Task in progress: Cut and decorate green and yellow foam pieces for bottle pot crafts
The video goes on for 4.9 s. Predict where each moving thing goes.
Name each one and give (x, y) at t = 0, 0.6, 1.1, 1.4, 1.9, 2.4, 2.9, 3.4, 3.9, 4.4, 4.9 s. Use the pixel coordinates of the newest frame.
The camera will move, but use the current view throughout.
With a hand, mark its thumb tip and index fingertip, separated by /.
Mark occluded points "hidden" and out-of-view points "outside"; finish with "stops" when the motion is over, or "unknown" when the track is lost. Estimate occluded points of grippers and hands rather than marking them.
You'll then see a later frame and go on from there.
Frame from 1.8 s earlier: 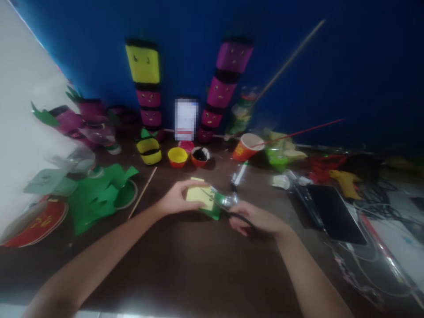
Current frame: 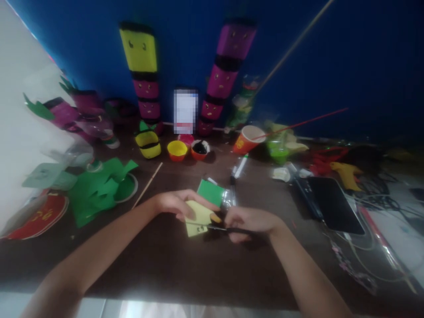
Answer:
black-handled scissors: (225, 229) (224, 230) (229, 221) (230, 203) (227, 203) stops
pale yellow foam sheet: (198, 217) (198, 217) (204, 200) (211, 178) (214, 178) (215, 181) (215, 181) (215, 183) (216, 185) (214, 179) (211, 178)
left hand: (192, 219)/(217, 208) (194, 219)/(217, 206) (200, 198)/(213, 179) (201, 184)/(197, 160) (203, 185)/(204, 170) (203, 186)/(207, 172) (203, 187)/(207, 172) (202, 187)/(209, 174) (203, 184)/(209, 174) (198, 176)/(204, 171) (207, 190)/(200, 172)
right hand: (230, 239)/(236, 239) (228, 240)/(238, 241) (229, 227)/(242, 231) (224, 208)/(237, 216) (221, 208)/(233, 215) (223, 207)/(236, 217) (223, 208)/(237, 217) (223, 209)/(236, 218) (224, 209)/(237, 219) (225, 208)/(238, 217) (221, 207)/(234, 217)

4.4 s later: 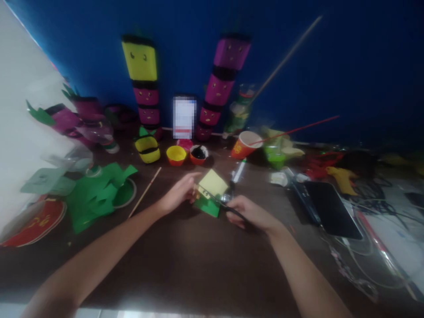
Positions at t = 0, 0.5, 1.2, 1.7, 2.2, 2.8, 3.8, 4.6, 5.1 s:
black-handled scissors: (226, 208) (224, 209) (224, 208) (226, 206) (231, 209) (229, 208) (234, 193) (218, 205) (217, 207)
pale yellow foam sheet: (213, 184) (209, 183) (203, 183) (198, 179) (201, 177) (201, 176) (203, 172) (196, 166) (196, 166)
small yellow foam cutout with drawn eyes: hidden hidden hidden hidden (202, 194) (203, 190) (204, 190) (198, 183) (202, 187)
left hand: (196, 181)/(203, 176) (205, 195)/(199, 177) (205, 195)/(201, 179) (205, 197)/(203, 184) (204, 193)/(201, 181) (204, 193)/(202, 180) (203, 190)/(202, 185) (197, 181)/(194, 182) (201, 189)/(199, 190)
right hand: (223, 213)/(236, 222) (219, 212)/(233, 222) (219, 212)/(233, 221) (221, 211)/(230, 220) (230, 221)/(244, 224) (226, 216)/(234, 221) (238, 202)/(244, 198) (214, 215)/(228, 220) (213, 214)/(225, 220)

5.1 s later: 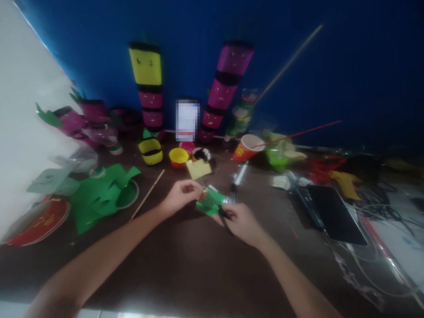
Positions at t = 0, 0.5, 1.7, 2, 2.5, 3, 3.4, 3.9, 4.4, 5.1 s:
right hand: (215, 217)/(227, 222) (214, 219)/(227, 227) (208, 212)/(220, 222) stops

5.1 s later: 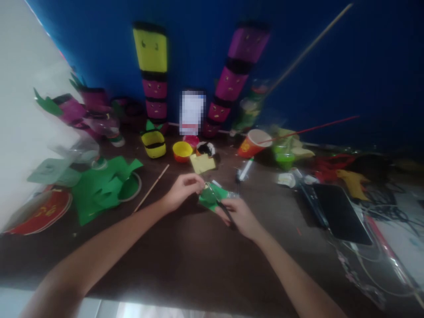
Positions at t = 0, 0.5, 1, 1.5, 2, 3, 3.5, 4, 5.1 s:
left hand: (205, 186)/(203, 187) (204, 185)/(202, 186) (203, 184)/(203, 185) (205, 184)/(204, 186) (206, 183)/(204, 187) (206, 182)/(203, 188) (206, 182)/(203, 188) (205, 182)/(203, 187) (198, 191)/(210, 176)

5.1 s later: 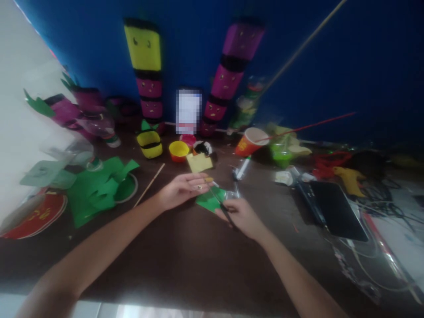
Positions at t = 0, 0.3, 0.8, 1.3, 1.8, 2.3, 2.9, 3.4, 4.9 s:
black-handled scissors: (223, 207) (226, 197) (218, 198) (227, 191) (228, 190) (227, 189) (222, 194) (224, 194) (214, 201)
left hand: (195, 191)/(207, 175) (203, 196)/(211, 184) (210, 203)/(216, 189) (207, 203)/(217, 186) (207, 193)/(209, 189) (207, 191)/(206, 192) (211, 195)/(208, 192) (211, 197)/(213, 200) (202, 182)/(202, 185)
right hand: (214, 211)/(231, 218) (218, 205)/(226, 211) (212, 202)/(212, 201) (216, 196)/(218, 197) (219, 194)/(220, 196) (217, 195)/(218, 198) (212, 198)/(211, 198) (213, 199)/(215, 201) (210, 204)/(220, 214)

